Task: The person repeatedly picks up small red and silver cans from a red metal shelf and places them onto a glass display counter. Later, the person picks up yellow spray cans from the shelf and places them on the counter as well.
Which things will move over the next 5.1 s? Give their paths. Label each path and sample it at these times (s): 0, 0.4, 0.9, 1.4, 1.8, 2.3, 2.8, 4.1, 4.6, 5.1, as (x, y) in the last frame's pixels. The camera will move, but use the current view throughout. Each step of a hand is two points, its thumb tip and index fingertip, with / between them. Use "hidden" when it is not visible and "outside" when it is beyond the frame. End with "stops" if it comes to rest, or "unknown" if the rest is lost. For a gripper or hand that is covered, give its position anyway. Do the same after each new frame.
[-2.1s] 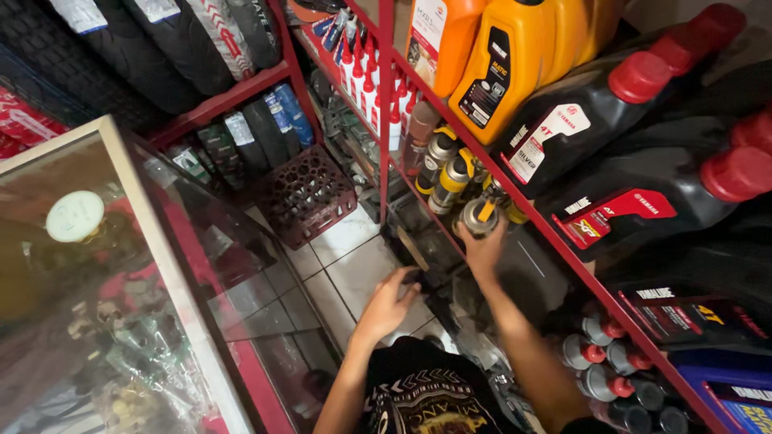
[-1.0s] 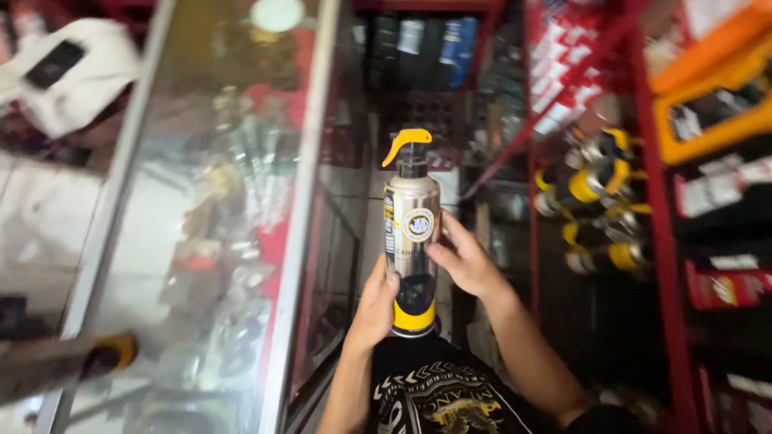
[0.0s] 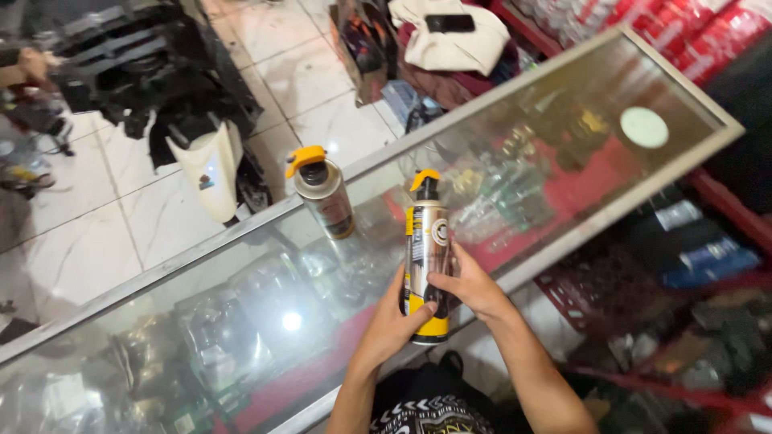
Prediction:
silver spray can with yellow nozzle and base: (428, 262) (347, 205) (327, 177) (307, 207) stops
spray can with yellow upper band: outside outside outside outside outside outside outside outside (512, 361) (379, 243)
left hand: (432, 307)/(413, 257) (323, 280)/(301, 244) (308, 290)/(301, 263) (442, 345)/(449, 330) outside outside outside outside/(581, 422) (475, 367)/(491, 327) (348, 314)/(347, 287)
right hand: (430, 276)/(430, 239) (328, 246)/(335, 191) (309, 206)/(313, 154) (462, 288)/(477, 264) outside outside outside outside/(596, 422) (482, 395)/(497, 345) (367, 261)/(386, 216)

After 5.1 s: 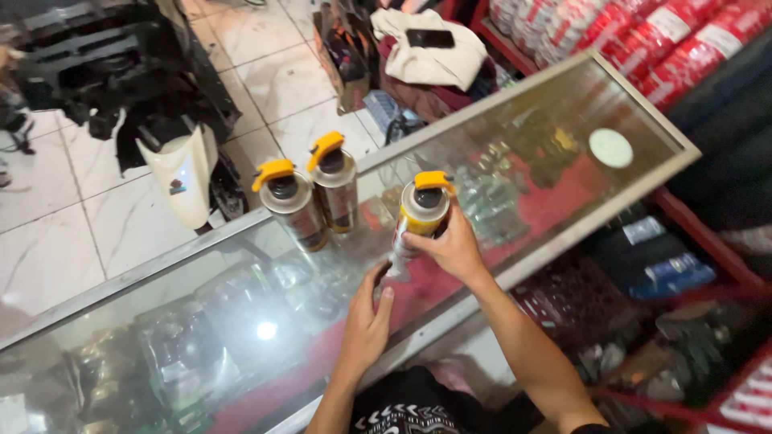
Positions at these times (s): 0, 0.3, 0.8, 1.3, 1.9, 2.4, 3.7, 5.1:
spray can with yellow upper band: (419, 219) (366, 173) (268, 202) stops
spray can with yellow upper band: outside outside outside outside outside outside outside (297, 200)
left hand: (389, 288)/(384, 262) (324, 282)/(323, 265) (351, 268)/(351, 254) (441, 363)/(449, 354) outside outside outside/(540, 391) (296, 326)/(260, 286)
right hand: (406, 236)/(427, 192) (345, 188)/(363, 146) (354, 201)/(375, 152) (491, 347)/(494, 330) outside outside outside/(600, 403) (279, 233)/(303, 193)

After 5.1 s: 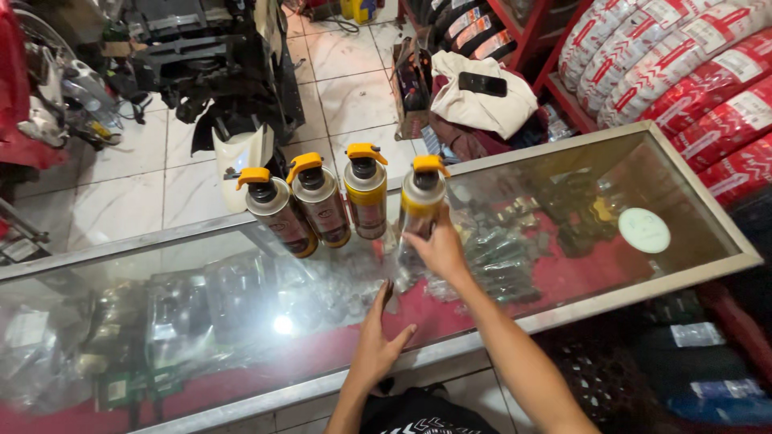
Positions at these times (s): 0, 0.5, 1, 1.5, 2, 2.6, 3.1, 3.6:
spray can with yellow upper band: (421, 205) (416, 183) (437, 209) stops
left hand: (415, 327)/(384, 281) (417, 325)/(391, 275) (522, 396)/(529, 364) outside outside outside outside outside
right hand: (406, 233)/(434, 199) (405, 213)/(428, 183) (560, 359)/(584, 336) outside outside outside outside outside

